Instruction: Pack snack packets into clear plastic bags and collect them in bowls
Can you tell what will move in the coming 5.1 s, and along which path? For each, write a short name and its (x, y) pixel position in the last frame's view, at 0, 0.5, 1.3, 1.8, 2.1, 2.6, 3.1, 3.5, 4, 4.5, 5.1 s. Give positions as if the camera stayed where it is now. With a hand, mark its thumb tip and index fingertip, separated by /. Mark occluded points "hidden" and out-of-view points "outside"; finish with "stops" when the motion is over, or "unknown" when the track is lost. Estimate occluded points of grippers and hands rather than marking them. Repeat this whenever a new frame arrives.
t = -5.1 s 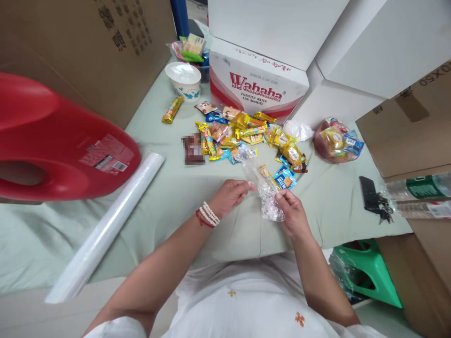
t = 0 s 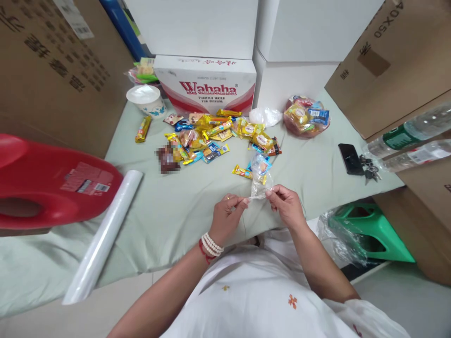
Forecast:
clear plastic wrap sheet: (259, 180) (257, 182) (251, 203) (226, 209) (223, 195) (222, 198) (206, 192) (220, 192) (224, 189) (221, 192) (214, 193)
golden snack packet: hidden hidden hidden hidden hidden hidden hidden (197, 117) (197, 117) (197, 128) (209, 184)
long yellow wafer bar: (244, 173) (244, 173) (244, 173) (244, 173) (244, 173) (244, 173) (242, 170) (241, 168) (236, 168) (210, 161) (210, 161)
left hand: (247, 200)/(248, 209) (240, 198)/(244, 197) (222, 187)/(221, 193) (210, 197)/(206, 189) (213, 180)/(212, 191) (187, 184)/(200, 186) (166, 200)/(154, 194) (191, 192)/(191, 180) (205, 196)/(205, 179) (201, 200)/(194, 183) (202, 203)/(198, 188)
right hand: (266, 191)/(266, 197) (266, 196)/(263, 200) (281, 200)/(276, 203) (237, 190)/(233, 193) (229, 176)/(229, 179) (233, 174)/(238, 165) (231, 164)/(232, 169) (239, 167)/(242, 173) (238, 161)/(240, 159) (206, 146)/(200, 140) (222, 176)/(229, 185)

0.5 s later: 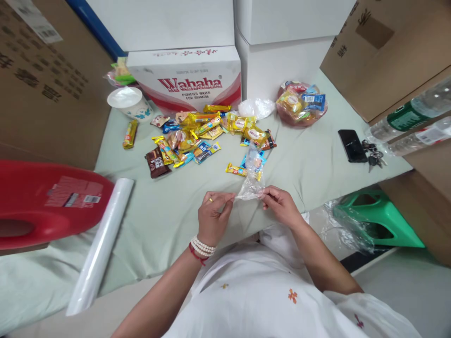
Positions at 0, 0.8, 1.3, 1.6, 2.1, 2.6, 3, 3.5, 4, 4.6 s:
clear plastic wrap sheet: (250, 180) (245, 203) (220, 211) (215, 197) (215, 200) (198, 195) (214, 193) (218, 189) (216, 192) (208, 194)
golden snack packet: hidden hidden hidden hidden hidden hidden (180, 116) (180, 116) (182, 128) (199, 186)
long yellow wafer bar: (240, 172) (240, 172) (240, 172) (240, 172) (240, 172) (236, 169) (233, 167) (224, 169) (185, 166) (185, 166)
left hand: (232, 198)/(237, 196) (212, 190)/(212, 195) (201, 200)/(198, 191) (201, 182)/(204, 193) (175, 189)/(192, 189) (156, 207)/(144, 202) (184, 195)/(184, 183) (199, 198)/(198, 180) (195, 202)/(187, 186) (196, 205)/(191, 190)
right hand: (259, 194)/(258, 199) (277, 197)/(272, 201) (230, 190)/(227, 193) (219, 176)/(221, 180) (224, 174)/(231, 163) (223, 163)/(225, 167) (231, 165)/(236, 171) (229, 159)/(232, 157) (194, 147)/(188, 141) (212, 177)/(222, 185)

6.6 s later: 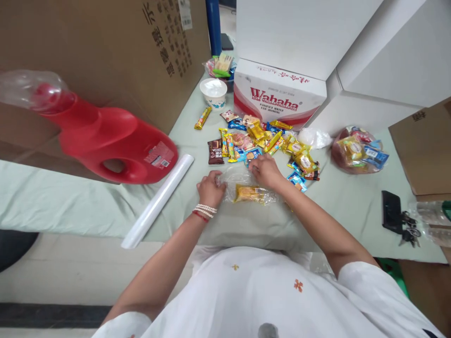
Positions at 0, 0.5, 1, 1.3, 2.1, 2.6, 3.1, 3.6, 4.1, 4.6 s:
clear plastic wrap sheet: (243, 186) (245, 189) (236, 192) (244, 189) (237, 187) (272, 169) hidden hidden hidden hidden
golden snack packet: (251, 193) (249, 192) (243, 193) (244, 189) (238, 187) (272, 169) hidden hidden hidden hidden
red bowl of wrapped snacks: (358, 151) (358, 151) (358, 151) (358, 151) (358, 151) (358, 151) (357, 150) (355, 150) (373, 154) (376, 156)
left hand: (225, 184)/(221, 174) (222, 183)/(222, 184) (219, 189)/(218, 189) (249, 202)/(255, 192) (239, 212)/(246, 201) (216, 217)/(219, 212) stops
right hand: (255, 170)/(250, 170) (253, 174)/(251, 176) (254, 204)/(239, 201) (260, 206)/(249, 205) (237, 184)/(239, 184) (282, 175)/(277, 166) unknown

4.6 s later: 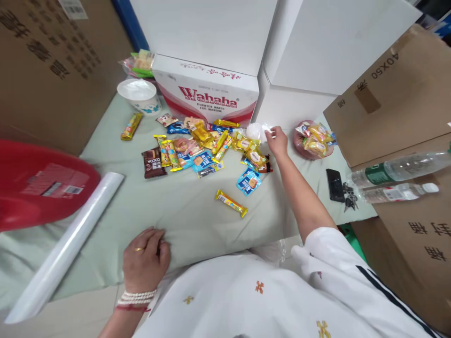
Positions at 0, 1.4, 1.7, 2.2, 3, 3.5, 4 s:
clear plastic wrap sheet: (266, 131) (205, 202) (203, 205) (207, 206) (214, 206) (194, 197) (196, 204)
small crumpled plastic wad: (264, 134) (243, 169) stops
left hand: (164, 239)/(167, 232) (199, 207)/(200, 210) (194, 208)/(194, 213) (169, 207)/(167, 214) (190, 208)/(193, 209) (180, 209)/(180, 212) (170, 208)/(181, 210)
right hand: (268, 135)/(268, 134) (231, 189)/(234, 186) (209, 202)/(217, 205) (228, 201)/(234, 204) (239, 205)/(244, 208) (204, 205)/(214, 204) (203, 207)/(216, 205)

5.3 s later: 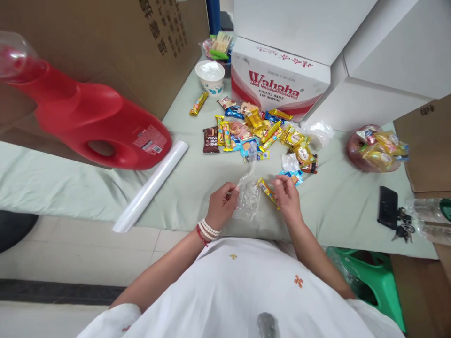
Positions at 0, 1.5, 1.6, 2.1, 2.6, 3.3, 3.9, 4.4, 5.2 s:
clear plastic wrap sheet: (249, 186) (249, 174) (250, 174) (250, 174) (249, 174) (248, 180) (250, 176) (251, 176) (256, 188)
left hand: (243, 190)/(239, 196) (244, 201)/(242, 206) (242, 200)/(240, 206) (248, 199)/(243, 206) (248, 203)/(244, 205) (238, 198)/(234, 200) (243, 195)/(238, 198) (238, 197)/(238, 198) (252, 197)/(245, 202)
right hand: (265, 184)/(269, 178) (246, 210)/(245, 206) (249, 205)/(248, 204) (248, 205)/(251, 206) (248, 204)/(246, 204) (257, 196)/(260, 200) (250, 198)/(253, 201) (255, 197)/(256, 200) (274, 182)/(272, 186)

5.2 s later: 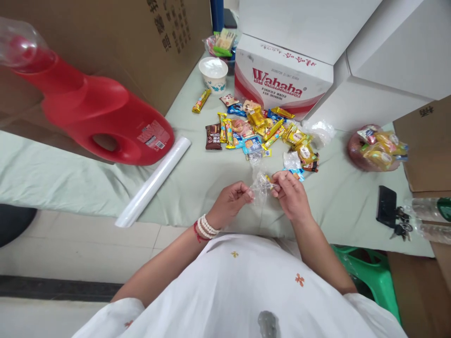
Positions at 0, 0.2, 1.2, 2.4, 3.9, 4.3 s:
clear plastic wrap sheet: (260, 184) (260, 177) (265, 192) (245, 176) (250, 176) (246, 179)
left hand: (256, 192)/(249, 198) (259, 190)/(251, 196) (231, 192)/(222, 199) (225, 169)/(224, 177) (231, 175)/(231, 186) (233, 168)/(233, 174)
right hand: (278, 178)/(276, 183) (265, 194)/(267, 195) (301, 185)/(301, 188) (263, 179)/(263, 183) (262, 180)/(265, 182) (263, 185)/(266, 186)

